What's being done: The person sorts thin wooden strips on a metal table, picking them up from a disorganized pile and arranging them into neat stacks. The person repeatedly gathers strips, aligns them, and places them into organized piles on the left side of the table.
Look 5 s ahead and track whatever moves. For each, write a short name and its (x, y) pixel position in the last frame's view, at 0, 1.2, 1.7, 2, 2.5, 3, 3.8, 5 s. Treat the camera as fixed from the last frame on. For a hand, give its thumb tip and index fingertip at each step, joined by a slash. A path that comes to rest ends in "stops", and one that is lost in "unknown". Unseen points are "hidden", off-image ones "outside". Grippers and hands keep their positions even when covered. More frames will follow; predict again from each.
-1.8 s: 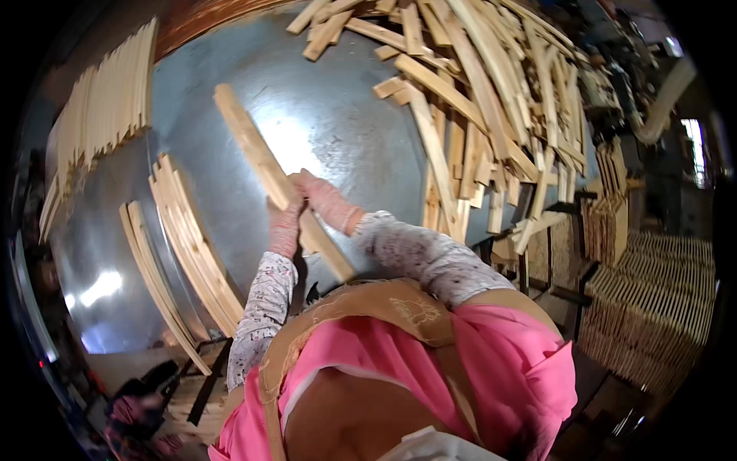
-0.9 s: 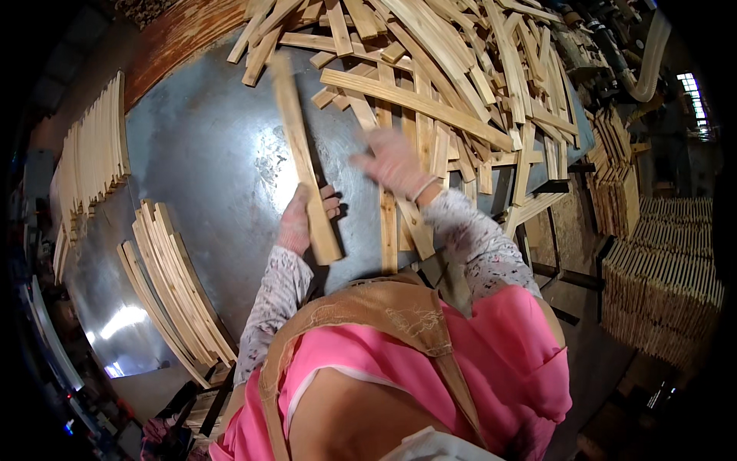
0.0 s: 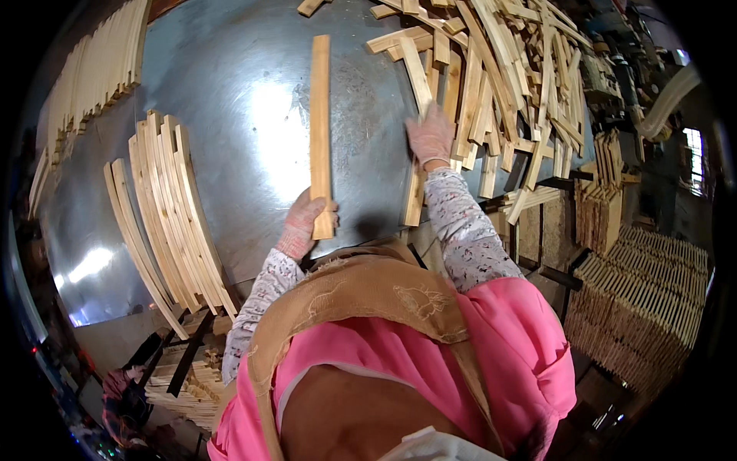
curved pale wooden strip: (423, 98) (325, 101) (301, 107) (262, 126) (259, 140) (204, 45) hidden hidden
knotty wooden strip: hidden outside (413, 44) (410, 79) (332, 104) (308, 118) (253, 125) hidden
left hand: (326, 201)/(328, 191) (336, 161)/(337, 143) (315, 165)/(302, 143) (283, 187)/(269, 157) (273, 192)/(269, 173) (219, 112)/(204, 116) (257, 138)/(269, 142) outside
right hand: (409, 114)/(427, 103) (470, 25)/(487, 14) (376, 110)/(382, 83) (414, 59)/(395, 76) (338, 81)/(324, 89) (315, 181)/(311, 177) (292, 165)/(286, 154) (392, 53)/(414, 51)

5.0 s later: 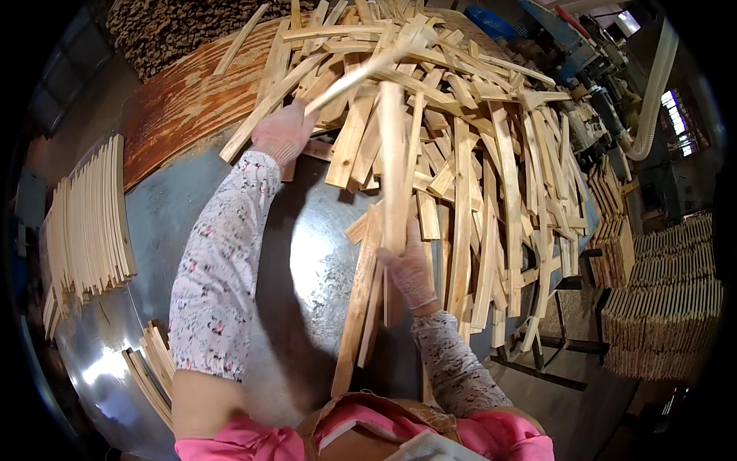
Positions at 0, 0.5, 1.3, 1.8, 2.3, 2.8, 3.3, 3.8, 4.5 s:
tan wooden strip: (394, 167) (406, 195) (265, 344) (220, 372) (225, 377) hidden hidden hidden hidden
pale wooden strip: (357, 75) (363, 136) (211, 361) hidden hidden hidden hidden hidden hidden
knotty wooden strip: hidden hidden (287, 300) (287, 300) (272, 286) (228, 381) (225, 379) hidden hidden
curved pale wooden strip: hidden hidden (280, 320) (280, 320) (280, 320) (280, 320) (241, 332) (163, 414) (174, 415)
left hand: (313, 122)/(301, 104) (379, 180)/(355, 153) (249, 415)/(222, 405) (274, 420)/(251, 405) (256, 430)/(234, 414) (269, 443)/(250, 427) (276, 427)/(245, 414) (188, 435)/(173, 432) (196, 428)/(178, 420)
right hand: (377, 245)/(401, 223) (377, 249)/(391, 225) (288, 379)/(281, 367) (251, 411)/(241, 398) (302, 323)/(303, 294) (266, 416)/(259, 392) (279, 367)/(274, 337) (244, 403)/(247, 367) (239, 395)/(241, 362)

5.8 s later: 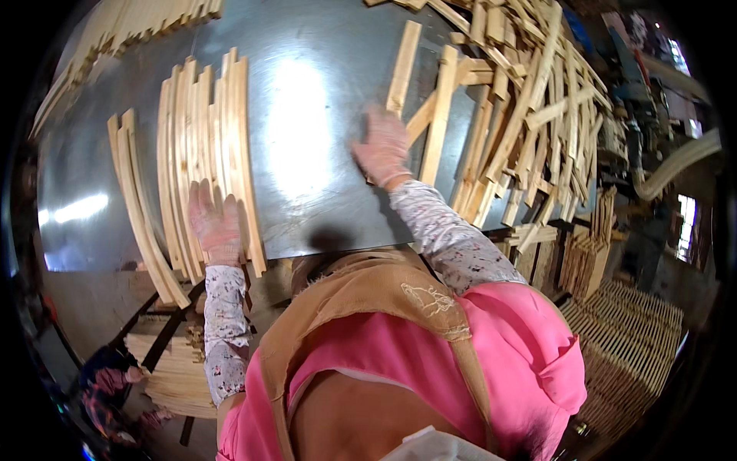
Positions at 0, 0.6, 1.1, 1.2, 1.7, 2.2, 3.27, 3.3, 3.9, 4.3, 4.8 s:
pale wooden strip: (397, 95) (319, 149) (245, 144) hidden hidden hidden hidden hidden hidden hidden hidden
pale wooden strip: (439, 115) (437, 148) (310, 150) (252, 159) (251, 166) hidden hidden hidden hidden hidden hidden
brownish wooden strip: (424, 113) (424, 113) (424, 113) (424, 113) (423, 130) (385, 114) (533, 254) (531, 249) hidden hidden hidden
pale wooden strip: hidden hidden hidden hidden hidden hidden (501, 32) (500, 27) (465, 78) (410, 106) (339, 43)
tan wooden strip: hidden hidden hidden hidden hidden hidden hidden hidden (454, 144) (401, 155) (370, 165)
left hand: (235, 194)/(203, 180) (325, 191)/(306, 198) (267, 212)/(238, 194) (262, 214)/(236, 199) (354, 189)/(350, 178) (324, 177)/(320, 139) (504, 86)/(482, 57) (503, 86)/(480, 57) (481, 128)/(461, 113) (410, 155)/(394, 144) (360, 199)/(348, 194)
right hand: (354, 142)/(371, 111) (424, 165)/(429, 153) (302, 199)/(307, 185) (266, 226)/(268, 207) (409, 143)/(413, 137) (435, 77)/(425, 47) (510, 254)/(504, 257) (509, 252)/(502, 254) (564, 237)/(565, 236) (414, 137)/(404, 138) (366, 83)/(375, 56)

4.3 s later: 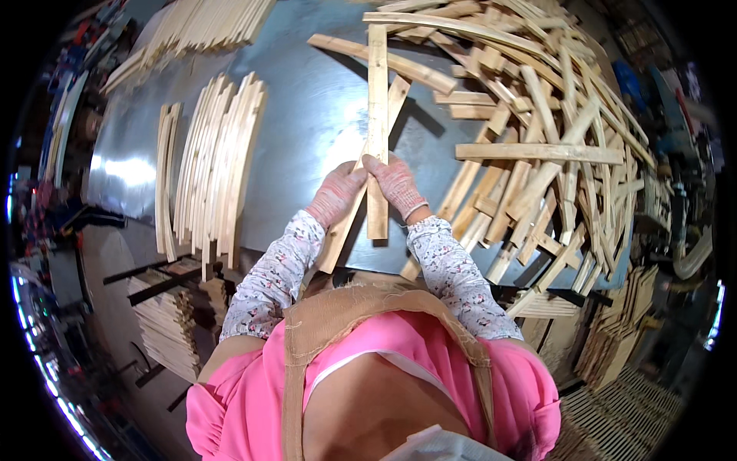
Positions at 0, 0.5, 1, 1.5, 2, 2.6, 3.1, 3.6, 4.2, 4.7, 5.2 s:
pale wooden strip: (378, 133) (327, 75) (283, 148) (262, 143) hidden hidden hidden hidden hidden hidden hidden
tan wooden strip: (363, 179) (334, 185) (258, 146) hidden hidden hidden hidden hidden hidden hidden hidden
curved wooden strip: (386, 60) (386, 60) (386, 60) (391, 27) (257, 131) hidden hidden hidden hidden hidden hidden
pale wooden strip: hidden hidden hidden hidden outside (435, 3) (368, 118) (283, 153) (282, 162) (283, 151) hidden
tan wooden strip: hidden hidden hidden hidden (397, 15) (433, 24) (378, 145) (292, 132) (309, 154) (308, 145) (284, 139)
left hand: (367, 178)/(362, 169) (317, 214)/(314, 210) (258, 172)/(249, 167) (257, 186)/(243, 158) (293, 96)/(280, 79) (420, 35)/(411, 24) (338, 167)/(345, 166) (284, 224)/(278, 212) (270, 222)/(264, 202) (294, 225)/(290, 203) (281, 228)/(275, 188)
right hand: (369, 160)/(369, 163) (344, 111)/(357, 86) (284, 191)/(299, 182) (385, 30)/(380, 22) (305, 136)/(300, 131) (421, 33)/(424, 41) (367, 164)/(369, 167) (283, 213)/(304, 197) (296, 237)/(318, 212) (297, 194)/(311, 195) (282, 195)/(286, 186)

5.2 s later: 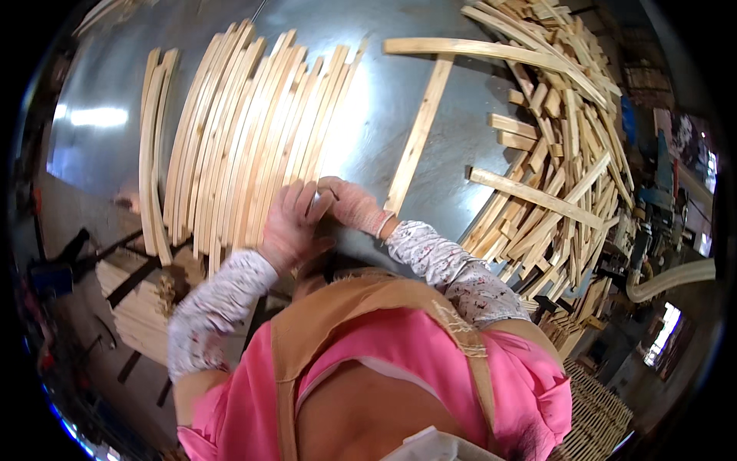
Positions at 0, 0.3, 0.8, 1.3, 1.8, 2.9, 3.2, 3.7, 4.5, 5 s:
knotty wooden strip: (420, 133) (420, 133) (413, 133) (389, 113) (379, 157) hidden hidden hidden hidden hidden
curved knotty wooden strip: (484, 50) (453, 26) (428, 3) outside (443, 51) (444, 39) (394, 93) (338, 147) hidden hidden
pale wooden strip: hidden hidden hidden hidden hidden (538, 92) (486, 119) (352, 150) (348, 145) hidden
flat pale wooden strip: (538, 197) (538, 197) (538, 197) (538, 197) (538, 197) (538, 197) (538, 197) (538, 197) (538, 219) (467, 195)
left hand: (327, 238)/(330, 195) (316, 226)/(321, 197) (348, 142)/(341, 117) (411, 16)/(406, 5) (338, 241)/(339, 213) (407, 55)/(416, 32) (390, 155)/(375, 122) (339, 233)/(327, 201) (333, 228)/(320, 195) (422, 223)/(410, 214)
right hand: (324, 195)/(326, 181) (454, 25)/(458, 37) (401, 130)/(425, 104) (387, 113)/(398, 94) (411, 129)/(394, 126) (544, 95)/(540, 98) (484, 134)/(480, 129) (376, 165)/(366, 142) (510, 211)/(515, 193) (536, 214)/(550, 210)

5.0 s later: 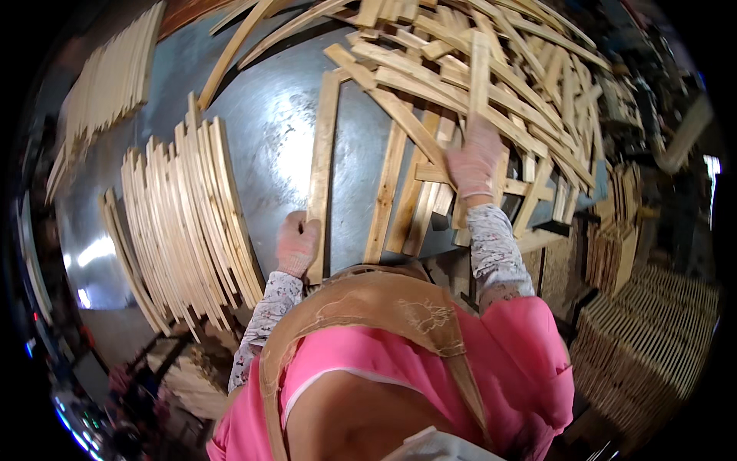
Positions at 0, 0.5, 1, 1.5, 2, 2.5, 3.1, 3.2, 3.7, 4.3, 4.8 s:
flat pale wooden strip: (321, 173) (249, 198) (171, 251) (124, 241) (119, 258) (122, 266) (122, 266) (122, 266) (122, 266) (122, 266) hidden
pale wooden strip: hidden (381, 115) (310, 139) (284, 192) (283, 204) (269, 191) (239, 202) (234, 202) (183, 203) (164, 206) (112, 247)
left hand: (315, 220)/(308, 216) (263, 248)/(259, 247) (193, 280)/(187, 276) (146, 268)/(132, 264) (140, 270)/(120, 267) (265, 266)/(233, 246) (257, 260)/(228, 244) (254, 259)/(229, 243) (217, 254)/(204, 248) (167, 249)/(141, 233) (132, 279)/(123, 277)
right hand: (451, 139)/(469, 124) (409, 151)/(408, 119) (329, 177)/(333, 138) (271, 202)/(278, 190) (264, 204)/(270, 172) (259, 208)/(269, 200) (210, 128)/(213, 108) (196, 135)/(205, 119) (198, 127)/(202, 107) (176, 230)/(175, 204) (211, 181)/(217, 152)

